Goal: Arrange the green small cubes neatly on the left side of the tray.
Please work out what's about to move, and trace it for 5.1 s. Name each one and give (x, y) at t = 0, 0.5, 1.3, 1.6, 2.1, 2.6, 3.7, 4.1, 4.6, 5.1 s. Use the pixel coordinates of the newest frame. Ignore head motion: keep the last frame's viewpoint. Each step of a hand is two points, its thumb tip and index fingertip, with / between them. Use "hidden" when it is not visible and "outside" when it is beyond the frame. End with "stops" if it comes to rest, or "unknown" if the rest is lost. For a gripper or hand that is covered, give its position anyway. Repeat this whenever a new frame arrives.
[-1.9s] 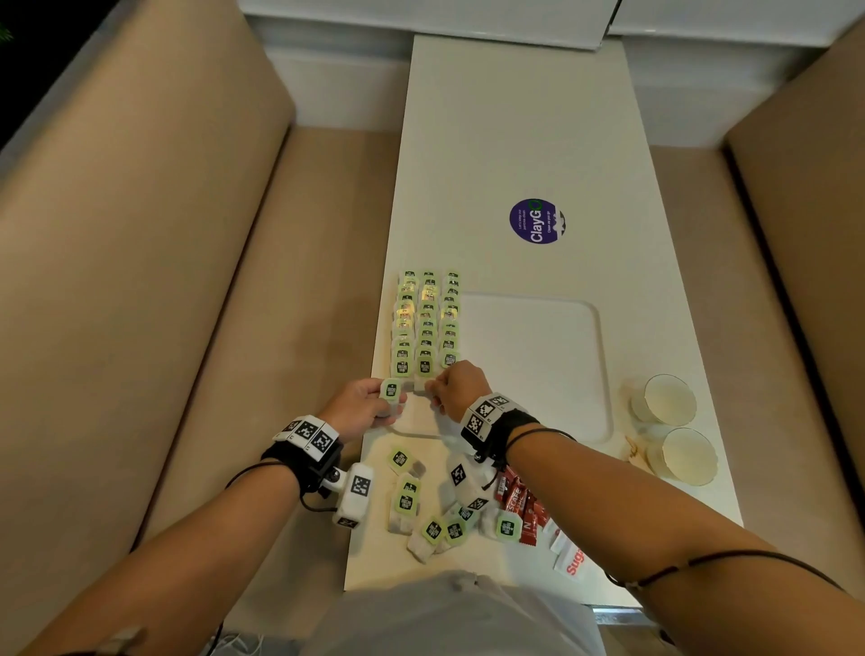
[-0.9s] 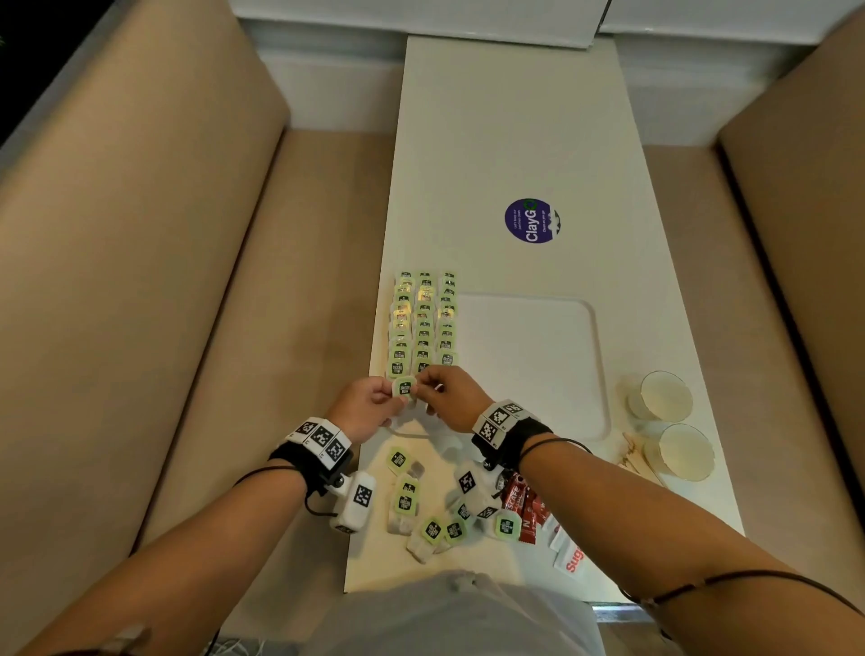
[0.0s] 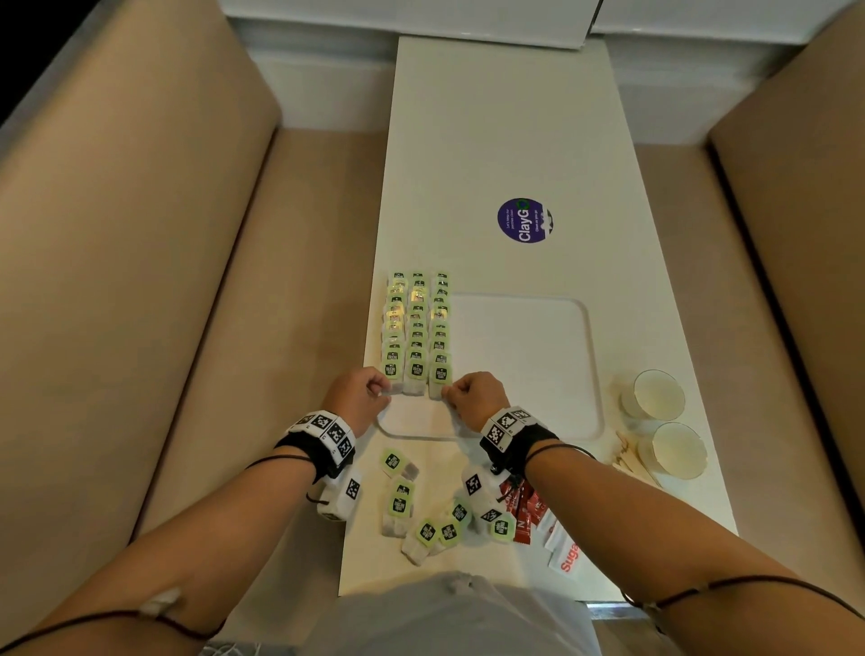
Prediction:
green small cube: (403, 490) (403, 490) (403, 490) (403, 490) (403, 484) (404, 485) (395, 469) (403, 450) (393, 425) (389, 416)
green small cube: (399, 506) (399, 506) (399, 506) (399, 506) (399, 506) (398, 500) (415, 475) (413, 445) (402, 424) (393, 422)
green small cube: (500, 527) (500, 527) (500, 527) (500, 527) (500, 527) (483, 518) (448, 475) (433, 448) (423, 419) (418, 405)
left hand: (385, 404)/(387, 395) (380, 397)/(387, 392) (412, 387)/(415, 380) (414, 413)/(414, 404) (410, 494)/(413, 472) (397, 509)/(412, 485) (422, 457)/(409, 465) (429, 423)/(423, 437) (429, 436)/(428, 420) (426, 424)/(427, 414)
right hand: (445, 388)/(453, 407) (443, 381)/(450, 397) (437, 381)/(448, 370) (447, 392)/(463, 379) (473, 496)/(472, 480) (489, 521)/(504, 517) (443, 491)/(437, 464) (422, 461)/(425, 420) (425, 422)/(418, 387) (420, 398)/(420, 396)

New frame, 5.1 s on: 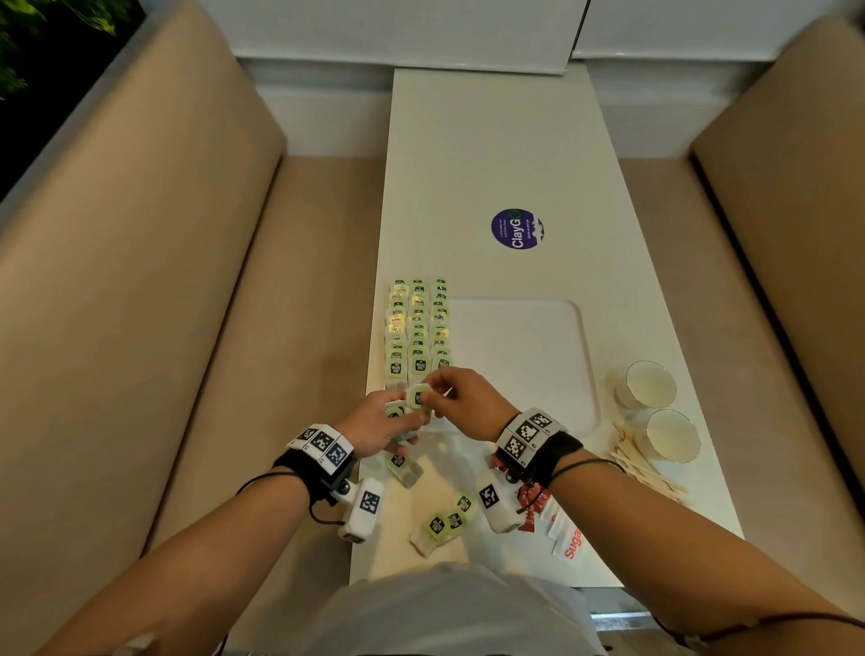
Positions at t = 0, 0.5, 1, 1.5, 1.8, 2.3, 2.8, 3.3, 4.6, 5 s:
green small cube: (393, 410) (381, 405) (376, 397) (361, 387) (368, 391) (388, 386) (403, 396) (406, 384) (418, 383) (417, 382)
green small cube: (397, 414) (384, 411) (376, 405) (360, 398) (360, 398) (372, 392) (379, 392) (382, 392) (381, 394) (396, 391)
green small cube: (420, 398) (409, 390) (414, 377) (397, 378) stops
left hand: (429, 415)/(429, 406) (418, 403)/(412, 398) (396, 409)/(393, 401) (378, 406)/(373, 405) (377, 405)/(374, 408) (392, 403)/(389, 396) (397, 397)/(395, 396) (405, 398)/(401, 396) (383, 407)/(394, 400) (402, 400)/(406, 398)
right hand: (423, 390)/(422, 389) (418, 397)/(421, 408) (421, 388)/(424, 407) (402, 394)/(408, 411) (399, 394)/(413, 410) (391, 377)/(394, 392) (405, 387)/(408, 402) (407, 380)/(412, 375) (426, 394)/(429, 410) (399, 388)/(406, 397)

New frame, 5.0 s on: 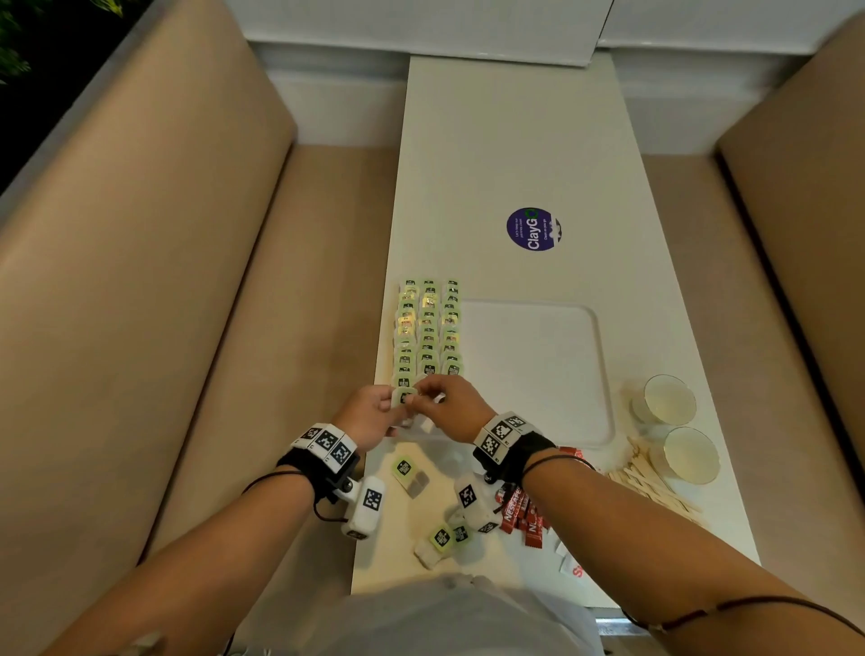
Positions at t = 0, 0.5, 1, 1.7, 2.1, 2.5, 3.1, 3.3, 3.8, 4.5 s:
green small cube: (404, 398) (422, 387) (457, 382) (452, 385) stops
left hand: (410, 408)/(414, 406) (411, 398)/(409, 406) (406, 410)/(414, 406) (417, 402)/(423, 398) (422, 388)/(416, 386) (403, 353)/(394, 340) (400, 359)/(390, 339) (398, 373)/(389, 355) (404, 464)/(407, 448) (404, 488)/(405, 478)
right hand: (408, 395)/(414, 405) (419, 396)/(436, 411) (461, 394)/(477, 405) (449, 395)/(459, 389) (453, 371)/(469, 358) (440, 374)/(445, 359) (442, 366)/(446, 347) (451, 377)/(451, 359) (453, 506)/(447, 488) (457, 529)/(456, 514)

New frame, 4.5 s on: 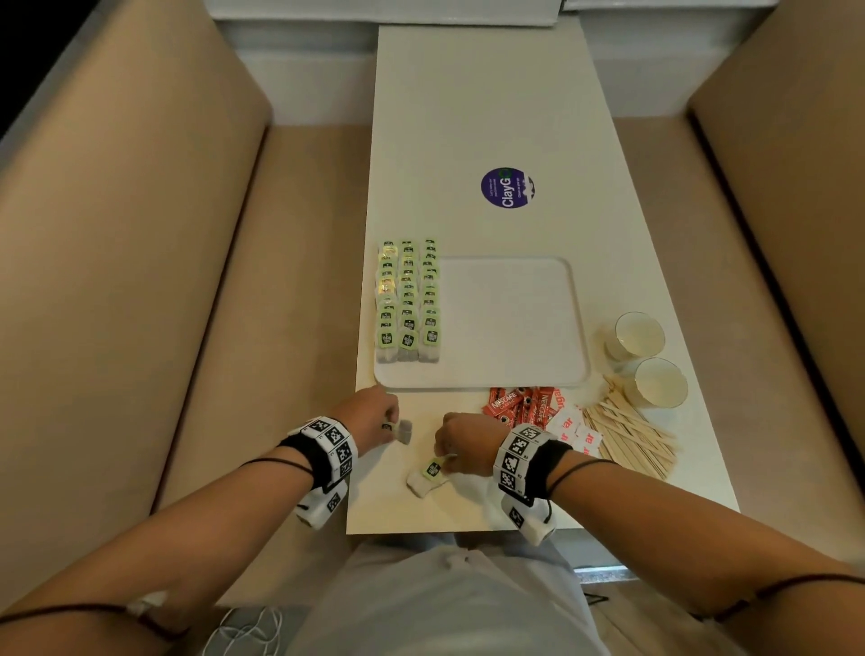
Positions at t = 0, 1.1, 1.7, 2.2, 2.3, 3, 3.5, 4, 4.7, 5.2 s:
green small cube: (395, 429) (400, 363) (380, 353) (374, 339) (372, 338) (344, 343) (363, 344) (388, 325) (409, 348) (408, 346)
green small cube: hidden (434, 367) (416, 360) (407, 335) (405, 336) (384, 343) hidden hidden (383, 344) (383, 344)
green small cube: hidden (418, 378) (384, 365) (377, 348) (375, 348) (352, 356) (368, 360) (367, 350) (366, 348) (390, 349)
left hand: (392, 434)/(392, 424) (432, 395)/(435, 372) (401, 374)/(411, 358) (399, 351)/(393, 350) (395, 350)/(392, 345) (369, 360)/(360, 347) (384, 374)/(386, 352) (385, 347)/(380, 345) (369, 355)/(379, 345) (395, 360)/(392, 358)
right hand: (444, 466)/(443, 454) (426, 373)/(428, 370) (421, 354)/(409, 356) (409, 350)/(423, 360) (410, 350)/(422, 362) (392, 353)/(399, 367) (369, 333)/(376, 356) (390, 326)/(405, 344) (413, 359)/(423, 362) (401, 342)/(405, 353)

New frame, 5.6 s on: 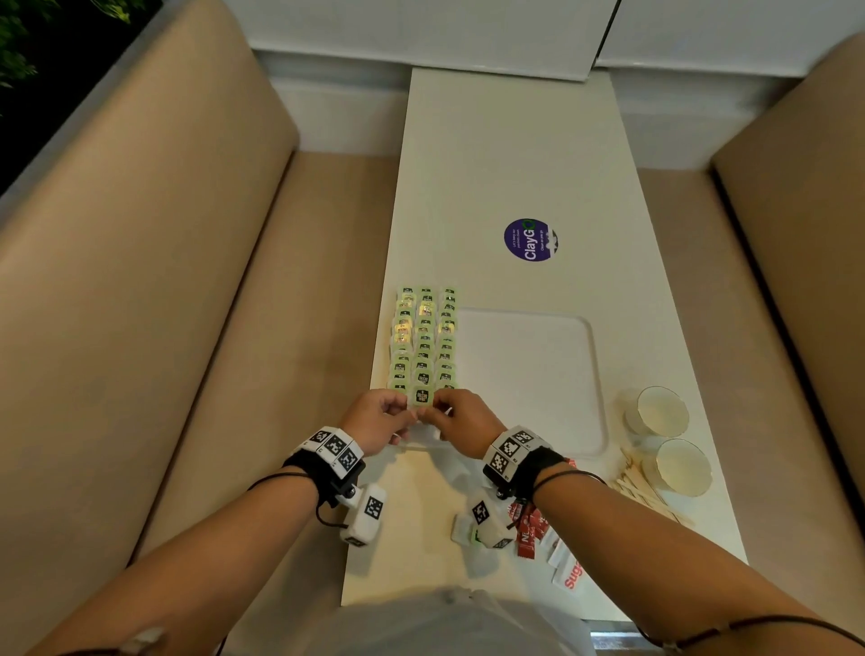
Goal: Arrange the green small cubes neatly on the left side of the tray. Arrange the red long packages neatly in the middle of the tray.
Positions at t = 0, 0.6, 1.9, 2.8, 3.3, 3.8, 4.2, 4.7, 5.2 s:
green small cube: (422, 396) (447, 409) stops
green small cube: (472, 534) (472, 534) (476, 534) (464, 490) (449, 448) (416, 414) (421, 414) (418, 417) (422, 421)
left hand: (415, 415)/(411, 416) (415, 419)/(421, 391) (450, 515)/(452, 498) (450, 506)/(449, 495) (450, 458)/(446, 456) (417, 419)/(420, 417) (417, 419)/(425, 407) (416, 405)/(422, 406) (422, 416)/(424, 415)
right hand: (421, 406)/(432, 422) (447, 423)/(457, 418) (471, 529)/(488, 515) (466, 487)/(471, 485) (476, 454)/(479, 440) (494, 488)/(489, 472) (494, 491)/(487, 473) (501, 488)/(489, 483) (506, 505)/(490, 479)

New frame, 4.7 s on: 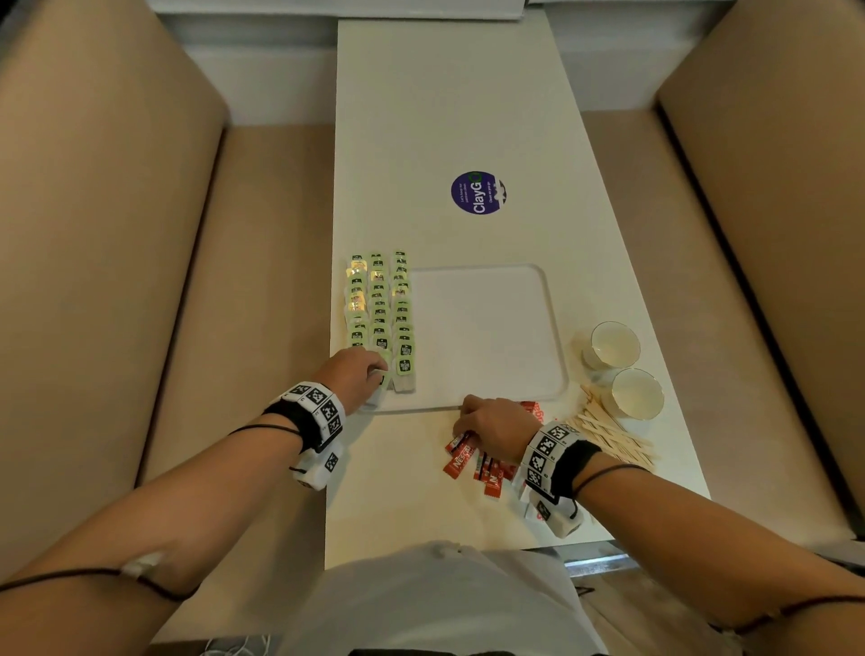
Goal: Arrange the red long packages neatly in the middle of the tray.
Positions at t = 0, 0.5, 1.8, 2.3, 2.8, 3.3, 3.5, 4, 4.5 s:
red Nescafe stick packet: hidden hidden hidden hidden (427, 355) (435, 343) (428, 334) (407, 345) (427, 339)
bunch of red stick packets: (457, 444) (453, 441) (429, 425) (406, 379) (404, 350) (394, 343) (398, 345) (382, 326) (381, 326)
left hand: (377, 370)/(383, 371) (385, 381)/(385, 379) (440, 437)/(427, 446) (412, 401)/(407, 404) (430, 373)/(421, 383) (421, 354)/(409, 373) (417, 351)/(416, 369) (406, 336)/(407, 338) (407, 337)/(408, 339)
right hand: (468, 438)/(457, 436) (475, 453)/(458, 432) (436, 427)/(434, 418) (449, 374)/(443, 372) (435, 321)/(431, 321) (432, 344)/(433, 344) (423, 342)/(422, 356) (414, 347)/(420, 371) (442, 335)/(443, 335)

